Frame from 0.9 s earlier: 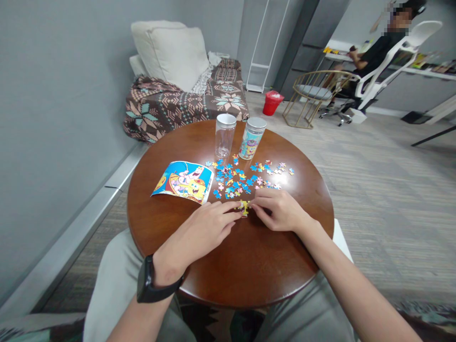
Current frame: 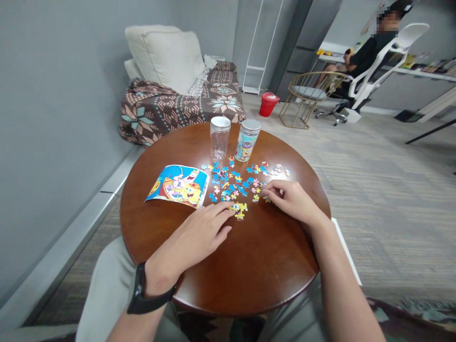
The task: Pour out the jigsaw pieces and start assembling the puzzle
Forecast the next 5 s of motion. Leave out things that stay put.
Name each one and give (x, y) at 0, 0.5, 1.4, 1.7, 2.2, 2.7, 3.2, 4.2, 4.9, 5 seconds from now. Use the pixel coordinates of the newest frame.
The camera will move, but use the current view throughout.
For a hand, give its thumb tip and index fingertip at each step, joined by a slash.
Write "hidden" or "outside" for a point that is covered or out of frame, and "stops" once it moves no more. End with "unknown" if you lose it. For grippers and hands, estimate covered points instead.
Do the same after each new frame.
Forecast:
yellow jigsaw piece: (256, 198) (253, 205) (254, 204) (254, 206) (249, 206) (247, 215) stops
right hand: (264, 192)/(264, 198) (259, 206)/(255, 206) (257, 207)/(255, 201) (258, 208)/(259, 208) (252, 208)/(248, 208) (250, 211)/(248, 214) (253, 217)/(256, 227) (251, 218)/(245, 218) (246, 224)/(244, 216) (245, 224)/(242, 217)

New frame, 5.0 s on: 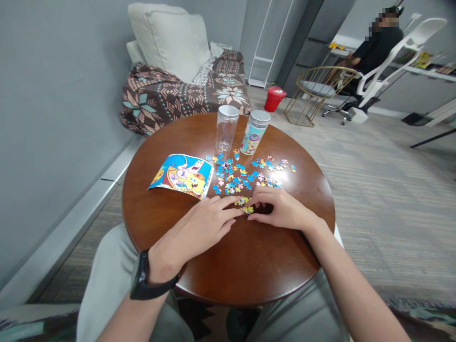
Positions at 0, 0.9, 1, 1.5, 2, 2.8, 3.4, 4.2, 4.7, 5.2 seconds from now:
left hand: (232, 218)/(245, 213) (232, 218)/(245, 214) (232, 219)/(245, 215) (233, 218)/(245, 213) (232, 219)/(246, 214) (233, 218)/(246, 213) (233, 219)/(246, 213) (232, 218)/(245, 210) (231, 219)/(243, 213) (230, 217)/(249, 205)
right hand: (249, 217)/(246, 210) (254, 213)/(248, 212) (253, 214)/(249, 212) (251, 213)/(242, 207) (253, 213)/(248, 210) (256, 210)/(260, 221) (255, 209)/(268, 221) (255, 198)/(256, 207) (258, 190)/(251, 194) (274, 178)/(268, 180)

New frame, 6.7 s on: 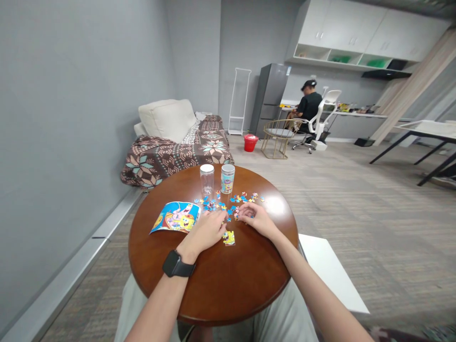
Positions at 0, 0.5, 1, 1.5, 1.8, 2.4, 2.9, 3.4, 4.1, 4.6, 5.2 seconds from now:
left hand: (224, 222)/(226, 224) (222, 217)/(221, 222) (223, 218)/(222, 221) (229, 221)/(225, 218) (228, 219)/(228, 214) (228, 220)/(228, 220) (229, 221)/(227, 223) stops
right hand: (239, 216)/(238, 212) (227, 210)/(228, 204) (233, 217)/(230, 208) (234, 216)/(230, 206) (233, 218)/(229, 207) (231, 211)/(229, 208) (230, 209)/(229, 208) (236, 198)/(236, 196) (234, 203)/(233, 202) (231, 211)/(229, 212) (228, 213)/(228, 213)

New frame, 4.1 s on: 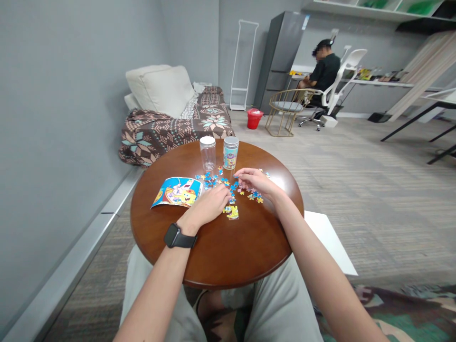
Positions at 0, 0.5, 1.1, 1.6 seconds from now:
right hand: (236, 178)/(235, 178) (233, 187)/(231, 187) (230, 188)/(230, 189) (231, 180)/(234, 184)

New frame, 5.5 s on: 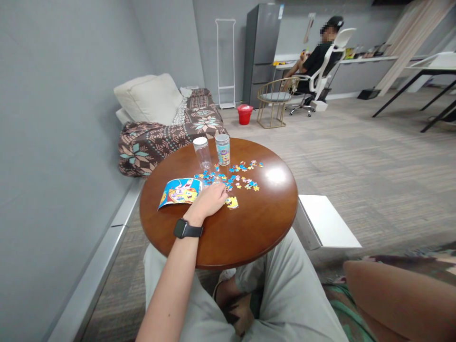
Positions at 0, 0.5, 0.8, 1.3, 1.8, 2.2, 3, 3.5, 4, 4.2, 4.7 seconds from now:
yellow and white jigsaw piece: hidden hidden hidden hidden hidden (224, 181) (226, 200) stops
left hand: (224, 192)/(224, 199) (224, 192)/(224, 199) (224, 191)/(225, 197) (215, 187)/(217, 189) (222, 188)/(224, 190) (222, 185)/(225, 186) (219, 205)/(225, 206) (222, 206)/(226, 208) (225, 211)/(227, 212) (224, 212)/(227, 216) (223, 211)/(226, 216)

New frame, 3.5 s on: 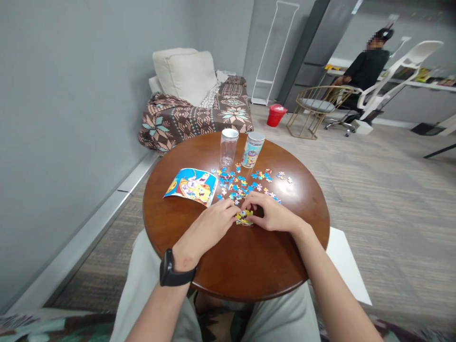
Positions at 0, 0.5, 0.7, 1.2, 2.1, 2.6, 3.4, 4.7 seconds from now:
left hand: (236, 217)/(240, 219) (238, 223)/(239, 224) (237, 224)/(237, 229) (236, 222)/(237, 228) (238, 226)/(242, 219) (235, 216)/(239, 210) (234, 216)/(237, 214) (233, 217)/(237, 214)
right hand: (249, 218)/(243, 214) (248, 218)/(244, 215) (248, 218)/(244, 214) (248, 218)/(244, 215) (260, 194)/(258, 190) (258, 198)/(257, 194) (256, 199)/(254, 202) (259, 196)/(253, 196)

